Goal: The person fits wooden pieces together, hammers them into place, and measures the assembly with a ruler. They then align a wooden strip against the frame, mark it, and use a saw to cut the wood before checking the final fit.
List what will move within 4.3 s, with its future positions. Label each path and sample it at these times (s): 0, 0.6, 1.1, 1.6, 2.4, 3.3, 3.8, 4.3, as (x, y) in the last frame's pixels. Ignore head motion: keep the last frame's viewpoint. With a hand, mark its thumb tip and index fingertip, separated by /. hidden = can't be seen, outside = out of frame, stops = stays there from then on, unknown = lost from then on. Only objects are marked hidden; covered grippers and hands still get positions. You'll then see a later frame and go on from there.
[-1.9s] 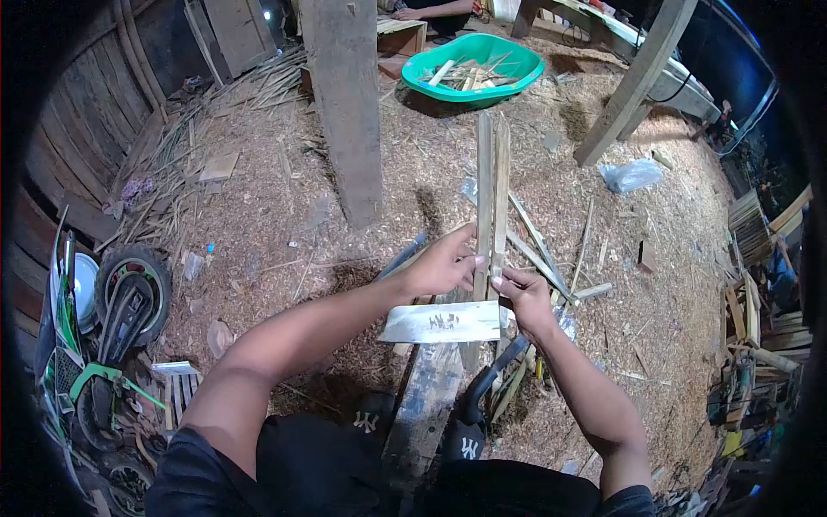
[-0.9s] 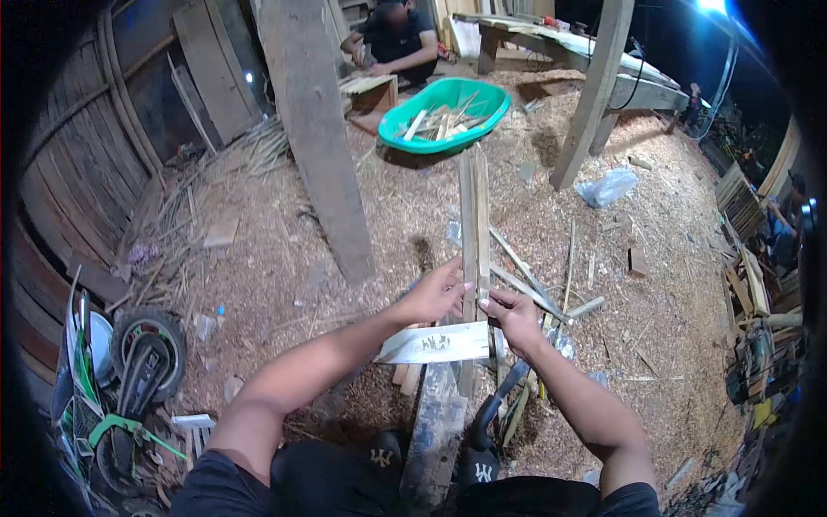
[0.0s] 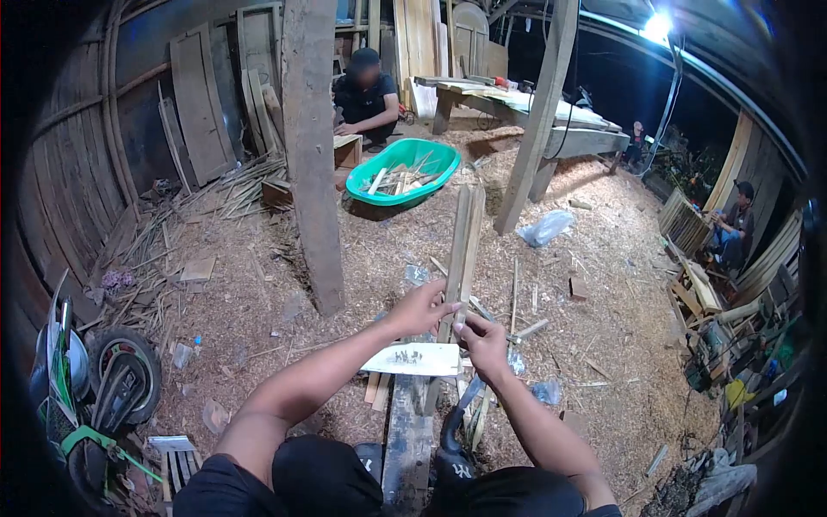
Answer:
L-shaped wooden frame with pale panel: (416, 358) (418, 369) (412, 378) (417, 384) (428, 387) stops
long thin wooden strip: (451, 300) (453, 304) (453, 308) (455, 313) (465, 331) (458, 336) (461, 330) (461, 328)
left hand: (459, 305)/(458, 290) (468, 314)/(462, 306) (466, 323)/(464, 313) (470, 325)/(465, 320) (479, 333)/(470, 333) (473, 320)/(469, 324) stops
right hand: (458, 327)/(456, 315) (464, 330)/(463, 317) (460, 340)/(460, 323) (455, 348)/(453, 345) (465, 354)/(462, 361) (467, 343)/(469, 344) stops

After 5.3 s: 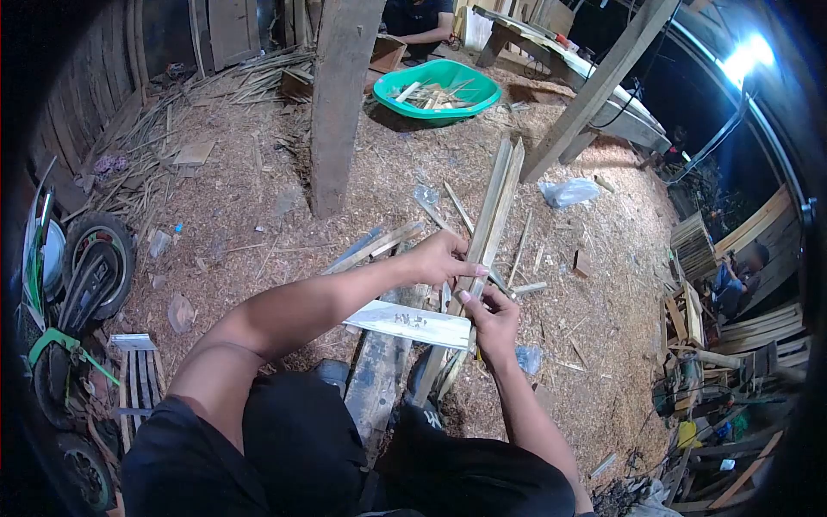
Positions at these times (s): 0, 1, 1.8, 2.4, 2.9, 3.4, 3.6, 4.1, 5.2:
L-shaped wooden frame with pale panel: (413, 323) (376, 315) (368, 330) stops
long thin wooden strip: (467, 271) (412, 281) (401, 299) stops
left hand: (486, 273)/(477, 274) (429, 272)/(414, 279) (409, 293)/(400, 304) (403, 293)/(400, 297) stops
right hand: (466, 297)/(469, 289) (412, 295)/(414, 295) (402, 316)/(401, 320) stops

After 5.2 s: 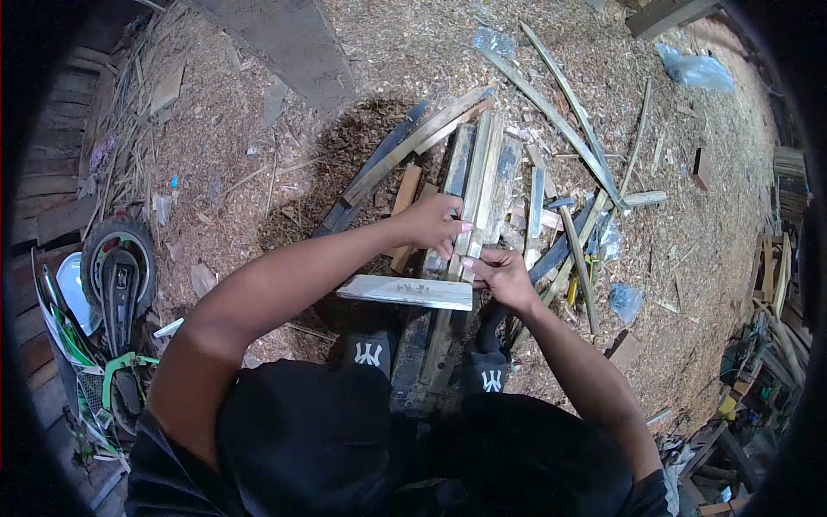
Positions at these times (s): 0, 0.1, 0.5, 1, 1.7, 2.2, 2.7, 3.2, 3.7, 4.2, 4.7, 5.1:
L-shaped wooden frame with pale panel: (411, 292) (411, 291) (411, 292) (420, 286) (406, 281) (417, 271) (434, 227) (398, 149) (405, 156) (427, 186) (431, 193) (423, 191)
long thin wooden strip: (461, 242) (461, 242) (461, 241) (464, 246) (465, 269) (471, 252) (497, 254) (548, 279) (577, 233) (586, 185) (569, 177) (577, 183)
left hand: (473, 226)/(465, 228) (473, 225)/(465, 228) (473, 225)/(466, 227) (472, 228)/(454, 227) (357, 246)/(349, 248) (358, 260)/(363, 242) (391, 221)/(387, 220) (363, 156)/(391, 171) (380, 157)/(413, 162) (409, 184)/(429, 211) (417, 193)/(430, 226) (409, 199)/(425, 227)
right hand: (467, 262)/(461, 260) (467, 261)/(461, 259) (467, 262)/(462, 261) (466, 264)/(460, 259) (462, 264)/(460, 269) (485, 252)/(472, 250) (517, 220)/(497, 223) (561, 234)/(543, 240) (634, 225)/(626, 220) (626, 198)/(613, 191) (614, 199)/(608, 195) (624, 199)/(615, 199)

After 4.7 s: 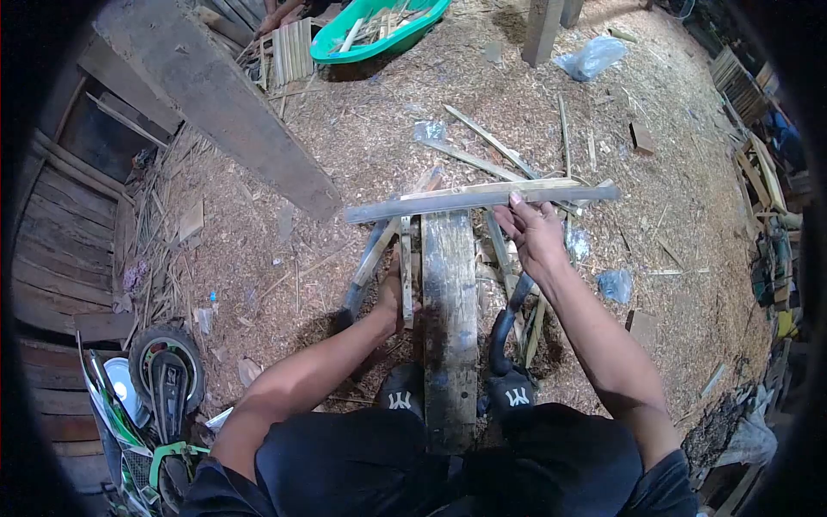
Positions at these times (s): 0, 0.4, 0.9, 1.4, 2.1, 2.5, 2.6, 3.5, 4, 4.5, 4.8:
L-shaped wooden frame with pale panel: (406, 252) (403, 254) (402, 254) (400, 250) (405, 260) (406, 261) stops
long thin wooden strip: (482, 199) (486, 199) (481, 201) (468, 201) (446, 211) (446, 222) (446, 223) (445, 238) (436, 222) stops
left hand: (396, 255)/(412, 275) (395, 263)/(412, 279) (395, 265)/(407, 282) (392, 264)/(405, 282) (396, 266)/(410, 288) (401, 273)/(409, 290) (405, 279)/(410, 291) (387, 242)/(381, 226) (380, 209)/(394, 213) (376, 210)/(386, 215) (379, 214)/(388, 217)
right hand: (517, 196)/(519, 197) (522, 191)/(521, 196) (539, 193)/(531, 197) (548, 191)/(532, 197) (517, 197)/(513, 205) (511, 203)/(508, 207) (510, 204)/(506, 207) (501, 230)/(496, 236) (516, 224)/(495, 235) stops

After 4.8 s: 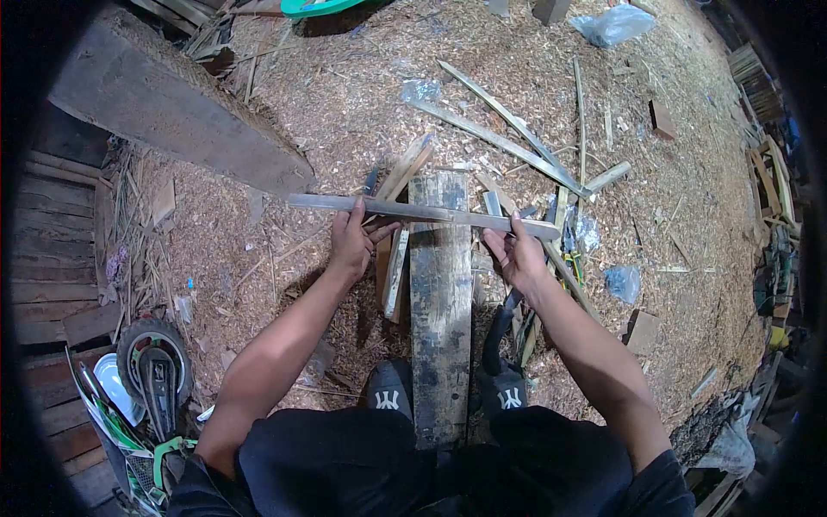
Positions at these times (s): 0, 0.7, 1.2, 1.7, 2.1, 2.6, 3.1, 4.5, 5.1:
L-shaped wooden frame with pale panel: (397, 258) (391, 258) (387, 258) (387, 259) (386, 260) (389, 259) (389, 258) (401, 230) (425, 233)
long thin wooden strip: (425, 212) (423, 212) (423, 210) (419, 207) (421, 208) (424, 209) (423, 209) (438, 183) (460, 189)
left hand: (357, 200)/(368, 202) (342, 208)/(355, 212) (337, 211)/(352, 213) (333, 207)/(348, 208) (334, 207)/(347, 211) (341, 204)/(353, 207) (348, 205)/(358, 210) (363, 182)/(384, 176) (388, 190)/(412, 188)
right hand: (517, 213)/(500, 223) (519, 209)/(500, 219) (517, 209)/(501, 217) (524, 205)/(506, 205) (525, 205)/(505, 209) (524, 206)/(505, 211) (523, 206)/(506, 211) (594, 190)/(579, 185) (617, 204)/(595, 199)

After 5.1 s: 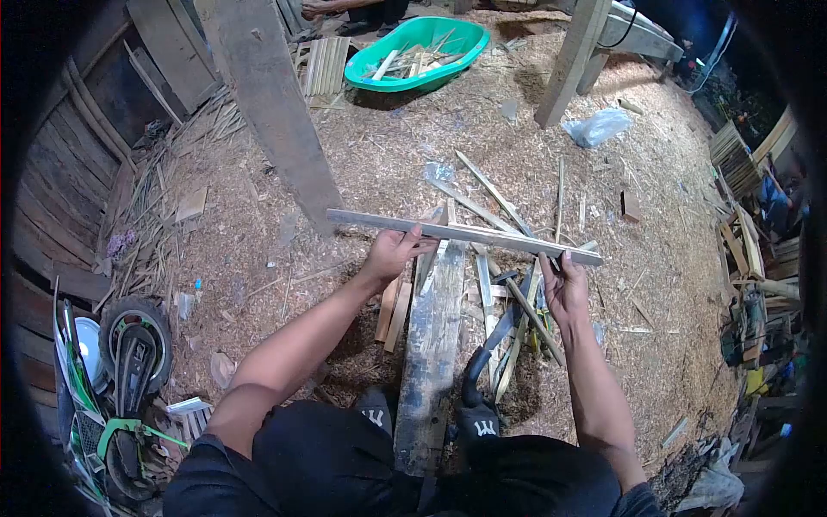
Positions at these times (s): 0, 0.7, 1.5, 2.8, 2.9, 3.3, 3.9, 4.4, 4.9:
left hand: (419, 226)/(432, 231) (418, 227)/(431, 236) (409, 225)/(423, 234) (356, 206)/(380, 226) (356, 206)/(381, 226) (355, 206)/(380, 226) stops

